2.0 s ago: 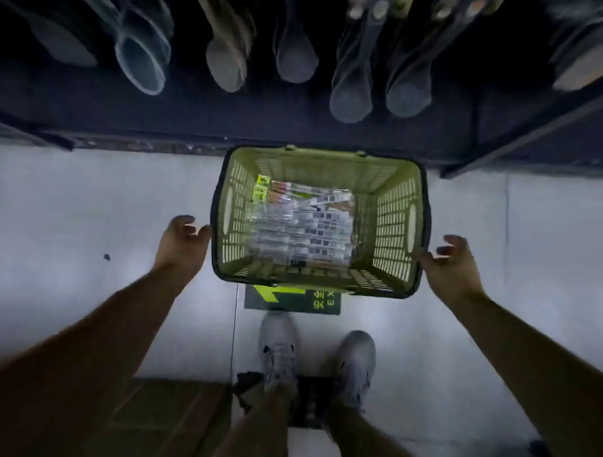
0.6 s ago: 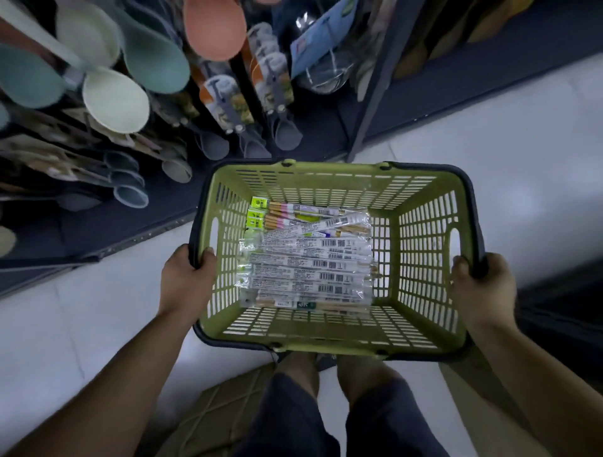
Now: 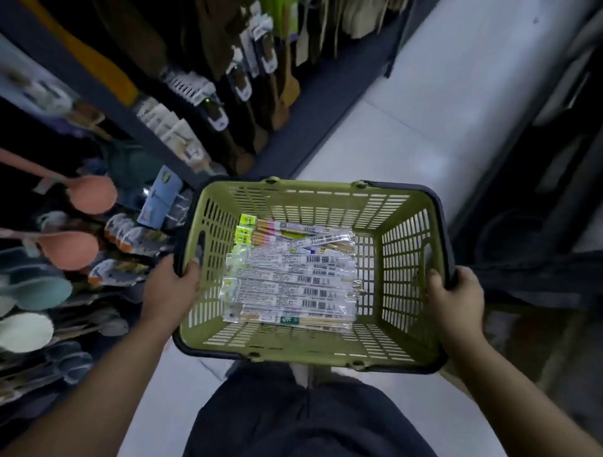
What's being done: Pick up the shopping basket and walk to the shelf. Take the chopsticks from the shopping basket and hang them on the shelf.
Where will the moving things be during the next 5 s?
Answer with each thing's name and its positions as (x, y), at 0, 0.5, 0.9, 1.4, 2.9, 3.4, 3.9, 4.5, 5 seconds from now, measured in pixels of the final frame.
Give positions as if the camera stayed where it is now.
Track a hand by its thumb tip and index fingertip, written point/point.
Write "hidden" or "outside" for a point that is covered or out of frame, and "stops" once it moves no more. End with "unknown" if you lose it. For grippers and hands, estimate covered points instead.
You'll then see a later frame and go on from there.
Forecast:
green shopping basket: (313, 273) (390, 160) (454, 67) outside outside outside outside outside outside
left hand: (195, 258)/(195, 266) (287, 114)/(284, 124) (363, 13)/(357, 23) outside outside outside outside outside outside
right hand: (435, 270)/(436, 269) (511, 182)/(509, 187) (572, 90)/(571, 92) outside outside outside outside outside outside

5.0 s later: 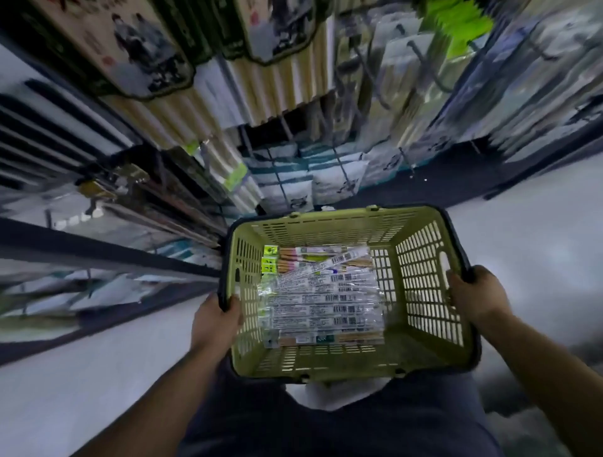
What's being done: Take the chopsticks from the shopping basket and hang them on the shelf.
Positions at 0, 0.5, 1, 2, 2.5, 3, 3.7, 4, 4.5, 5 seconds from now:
green shopping basket: (347, 294) (322, 295) (322, 287) stops
bunch of chopstick packs: (322, 307) (322, 307) (322, 307) (322, 307) (303, 310) (281, 314) (263, 314) (263, 315) (276, 309) (265, 314)
left hand: (233, 295)/(236, 311) (253, 313)/(254, 321) (262, 307)/(263, 314) (263, 305)/(264, 312) (267, 305)/(260, 306) (281, 301)/(286, 300) (263, 306)/(266, 309) (263, 304)/(266, 308) (274, 298)/(278, 295) (265, 307)/(264, 302)
right hand: (451, 270)/(455, 280) (375, 267)/(378, 273) (368, 264)/(373, 267) (316, 314)/(312, 301) (317, 308)/(318, 308) (285, 312)/(289, 310) (305, 296)/(301, 283) (304, 295)/(303, 292) (279, 296)/(278, 288) (306, 298)/(305, 283)

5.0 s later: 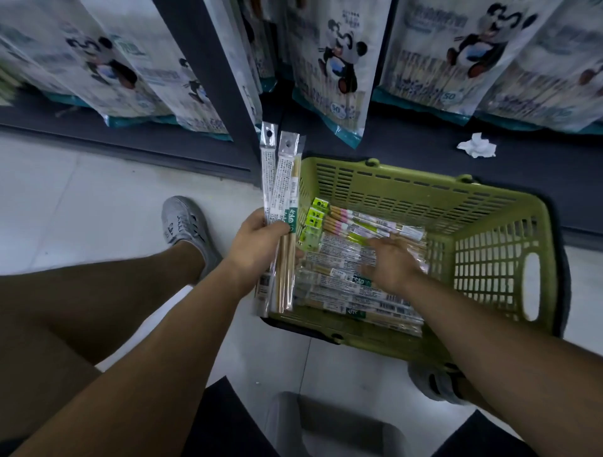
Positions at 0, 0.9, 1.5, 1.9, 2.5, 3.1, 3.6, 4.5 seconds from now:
bunch of chopstick packs: (281, 221) (284, 224) (296, 229) (289, 230) (277, 229) (308, 221) (375, 145) hidden
left hand: (284, 228)/(288, 220) (291, 226)/(294, 214) (306, 219)/(302, 207) (305, 230)/(299, 212) (291, 230)/(285, 211) (324, 213)/(308, 186) (439, 74)/(380, 47) unknown
right hand: (358, 267)/(367, 243) (331, 229)/(334, 230) (311, 228)/(309, 231) (323, 230)/(320, 232) (355, 305)/(358, 295) (357, 219)/(364, 229) (425, 110)/(431, 155) unknown

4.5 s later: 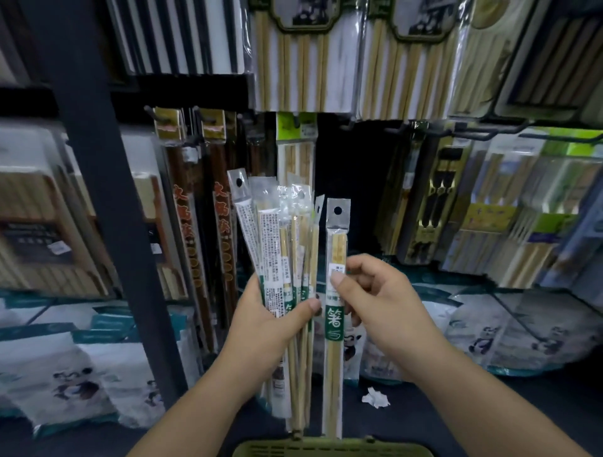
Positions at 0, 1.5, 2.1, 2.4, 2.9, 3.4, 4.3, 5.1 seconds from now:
bunch of chopstick packs: (285, 297) (279, 276) stops
green-label chopstick pack: (334, 316) (347, 207) (328, 223) (328, 223) (328, 223) (328, 223) hidden hidden
green-label chopstick pack: hidden (309, 272) (326, 266) (342, 241) (342, 234) (344, 232) hidden hidden
green-label chopstick pack: hidden hidden hidden hidden hidden hidden (335, 251) (343, 227)
left hand: (326, 301)/(283, 256) (317, 283)/(283, 253) (321, 283)/(290, 258) (316, 283)/(287, 258) (313, 285)/(291, 261) (312, 284)/(291, 262) (319, 282)/(302, 261) (305, 275)/(300, 267)
right hand: (331, 271)/(329, 270) (349, 184)/(351, 190) (331, 212)/(329, 225) (352, 166)/(343, 184) (352, 154)/(344, 174) (348, 161)/(344, 181) (337, 204)/(334, 211) (345, 180)/(343, 202)

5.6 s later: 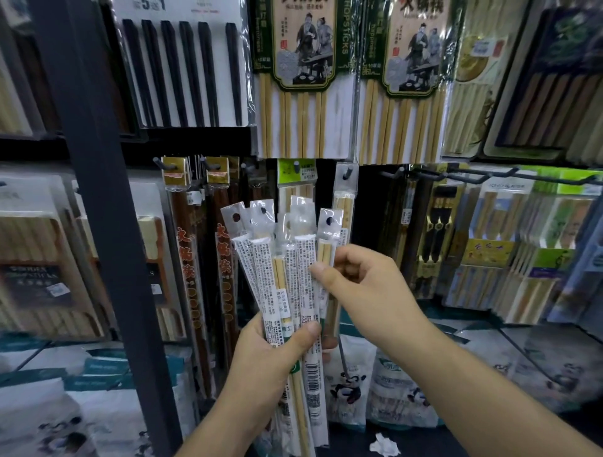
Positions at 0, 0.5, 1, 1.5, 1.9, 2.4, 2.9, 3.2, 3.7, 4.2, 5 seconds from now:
bunch of chopstick packs: (287, 325) (279, 322) (279, 325) (275, 325) (271, 324) (266, 325) (268, 326) (273, 328) stops
green-label chopstick pack: (309, 316) (341, 274) (349, 274) (340, 253) hidden hidden hidden hidden hidden hidden hidden
green-label chopstick pack: hidden hidden hidden (316, 310) (336, 278) (339, 277) (346, 284) (346, 270) (337, 246) hidden hidden
green-label chopstick pack: hidden hidden hidden hidden hidden hidden hidden hidden (307, 336) (339, 283) (346, 276)
left hand: (320, 323)/(312, 303) (307, 322)/(305, 306) (314, 323)/(305, 321) (308, 325)/(301, 313) (294, 311)/(299, 317) (286, 310)/(304, 311) (289, 313)/(307, 309) (300, 317)/(302, 314) (320, 319)/(308, 288) (300, 314)/(306, 310) (295, 316)/(306, 314)
right hand: (314, 262)/(322, 279) (346, 196)/(343, 226) (346, 207)/(349, 232) (316, 253)/(320, 270) (342, 204)/(333, 224) (348, 198)/(342, 225) (347, 198)/(346, 229) (345, 210)/(353, 236) (299, 275)/(306, 286) (348, 196)/(344, 222) (348, 202)/(349, 236)

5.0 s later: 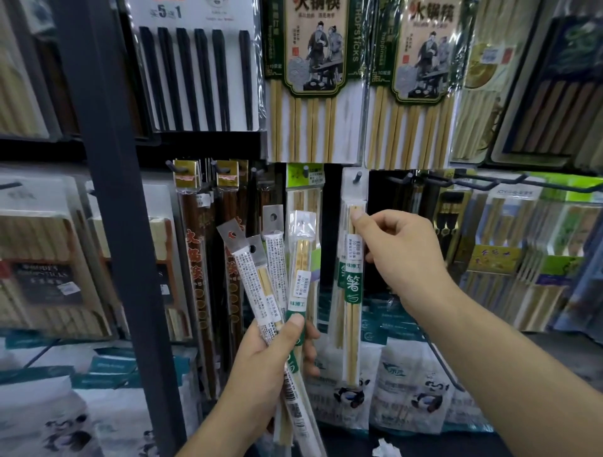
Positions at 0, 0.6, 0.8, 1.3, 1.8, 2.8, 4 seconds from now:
bunch of chopstick packs: (283, 330) (283, 329) (281, 329) (286, 326) (288, 320) (279, 316) (283, 311)
green-label chopstick pack: (296, 320) (325, 303) (333, 282) (349, 288) (349, 264) hidden hidden
green-label chopstick pack: hidden (298, 317) (296, 319) (302, 321) (310, 311) (344, 287) (355, 264)
green-label chopstick pack: hidden hidden hidden hidden (292, 296) (296, 295) (299, 286)
left hand: (302, 319)/(313, 318) (304, 316)/(301, 302) (299, 309)/(293, 293) (303, 318)/(312, 321) (308, 310)/(317, 304) (303, 306)/(316, 292) (297, 289)/(308, 279)
right hand: (356, 207)/(356, 240) (336, 230)/(336, 250) (353, 202)/(348, 221) (356, 198)/(350, 220) (350, 228)/(351, 240) (355, 196)/(349, 222) (362, 219)/(371, 234)

